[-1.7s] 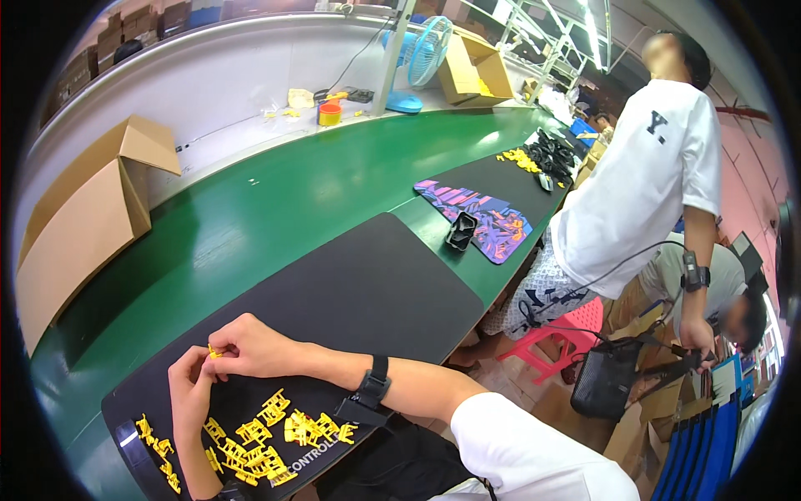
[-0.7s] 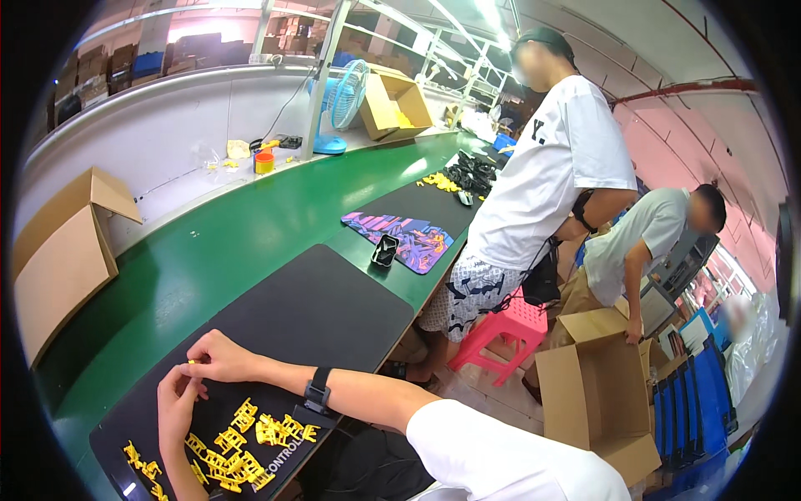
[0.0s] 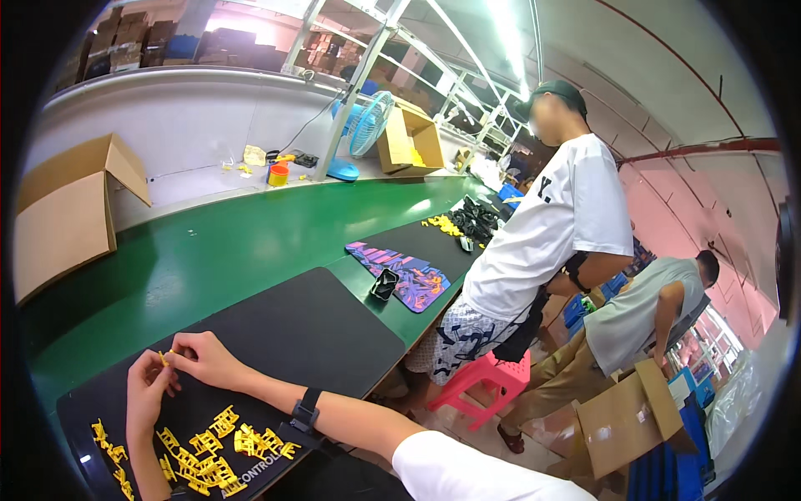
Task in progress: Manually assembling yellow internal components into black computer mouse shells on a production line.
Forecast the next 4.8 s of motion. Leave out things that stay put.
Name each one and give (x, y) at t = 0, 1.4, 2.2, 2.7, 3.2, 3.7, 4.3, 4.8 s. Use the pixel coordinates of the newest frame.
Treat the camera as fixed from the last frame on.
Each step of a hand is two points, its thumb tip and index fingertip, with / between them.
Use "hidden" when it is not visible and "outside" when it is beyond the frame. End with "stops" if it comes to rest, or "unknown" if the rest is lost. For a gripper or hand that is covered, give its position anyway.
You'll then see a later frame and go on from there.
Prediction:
left hand: (169, 366)/(169, 368) (154, 346)/(157, 349) (159, 352)/(161, 353) (160, 351)/(163, 350) (161, 354)/(162, 350) (166, 369)/(167, 366) unknown
right hand: (170, 356)/(184, 360) (166, 362)/(178, 363) (160, 363)/(167, 362) (160, 363)/(171, 361) (166, 366)/(176, 364) (172, 379)/(183, 374) (162, 368)/(172, 373) (163, 369)/(172, 372)

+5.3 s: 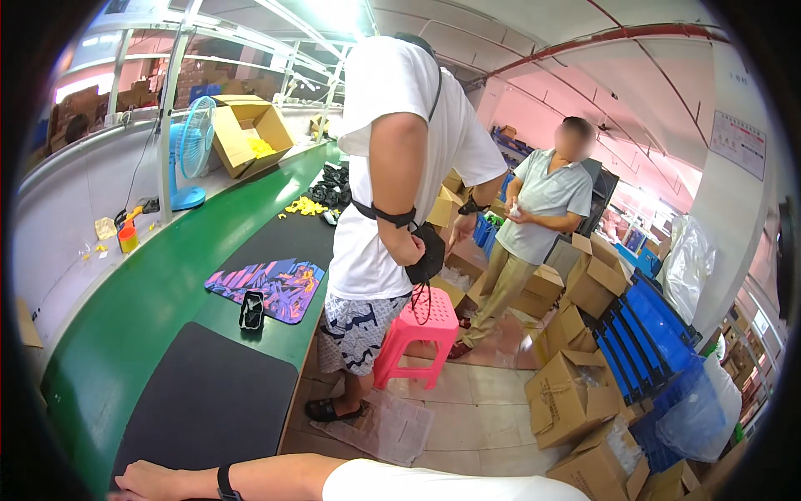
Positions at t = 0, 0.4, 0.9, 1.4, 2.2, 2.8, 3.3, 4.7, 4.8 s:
right hand: outside/(134, 498) (127, 500)/(134, 497) (129, 498)/(135, 494) outside/(135, 497) (129, 487)/(138, 483) (132, 478)/(141, 475) stops

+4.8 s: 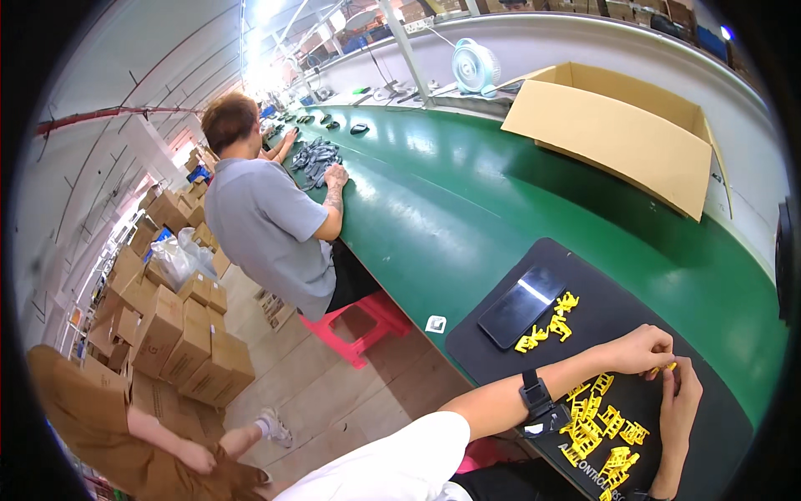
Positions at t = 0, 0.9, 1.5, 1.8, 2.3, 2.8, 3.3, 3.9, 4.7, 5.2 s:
left hand: (670, 358)/(657, 366) (669, 365)/(658, 366) (670, 364)/(658, 366) (670, 363)/(658, 366) (672, 360)/(658, 365) (669, 364)/(658, 366) (672, 366)/(662, 367) (668, 355)/(663, 357) (665, 359)/(668, 351) (666, 347)/(666, 347)

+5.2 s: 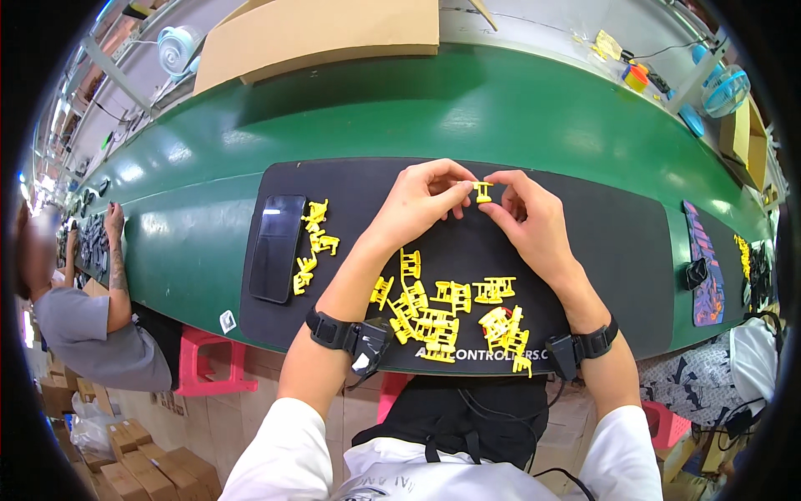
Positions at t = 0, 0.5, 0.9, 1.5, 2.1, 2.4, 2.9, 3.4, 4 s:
left hand: (470, 185)/(473, 185) (472, 195)/(472, 193) (473, 191)/(472, 188) (472, 194)/(470, 193) (472, 185)/(471, 194) (472, 189)/(470, 195) (472, 194)/(472, 202) stops

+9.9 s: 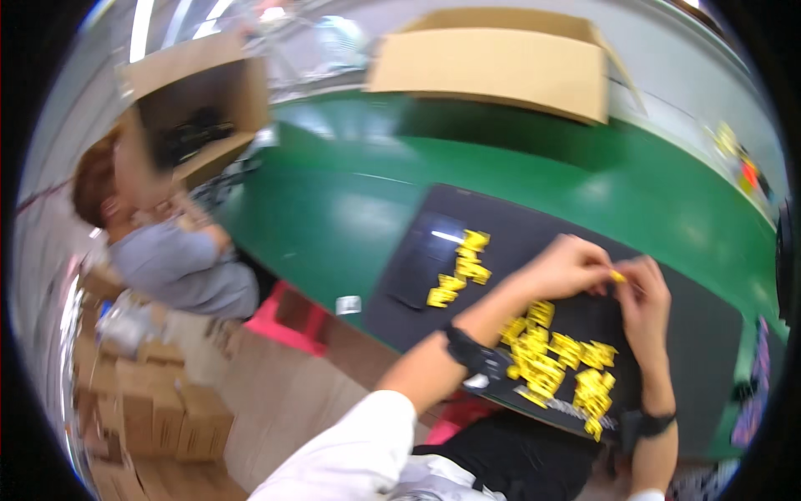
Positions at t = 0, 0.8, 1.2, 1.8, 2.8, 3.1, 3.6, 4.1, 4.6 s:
small yellow plastic mouse component: (617, 277) (615, 275) (619, 271) (608, 256) (608, 263) (609, 264) (605, 265) (612, 260) (618, 274)
left hand: (609, 274)/(609, 277) (606, 271)/(602, 275) (612, 260)/(606, 253) (277, 309)/(268, 303) (282, 256)/(274, 259) (285, 244)/(280, 249) (280, 254)/(267, 252) (586, 217)/(585, 213) (599, 262)/(598, 254)
right hand: (621, 280)/(618, 272) (617, 276)/(617, 271) (620, 276)/(618, 259) (615, 265)/(613, 253) (614, 268)/(613, 259) (614, 271)/(614, 261) (609, 273)/(611, 260) (619, 269)/(618, 259) (623, 287)/(622, 275)

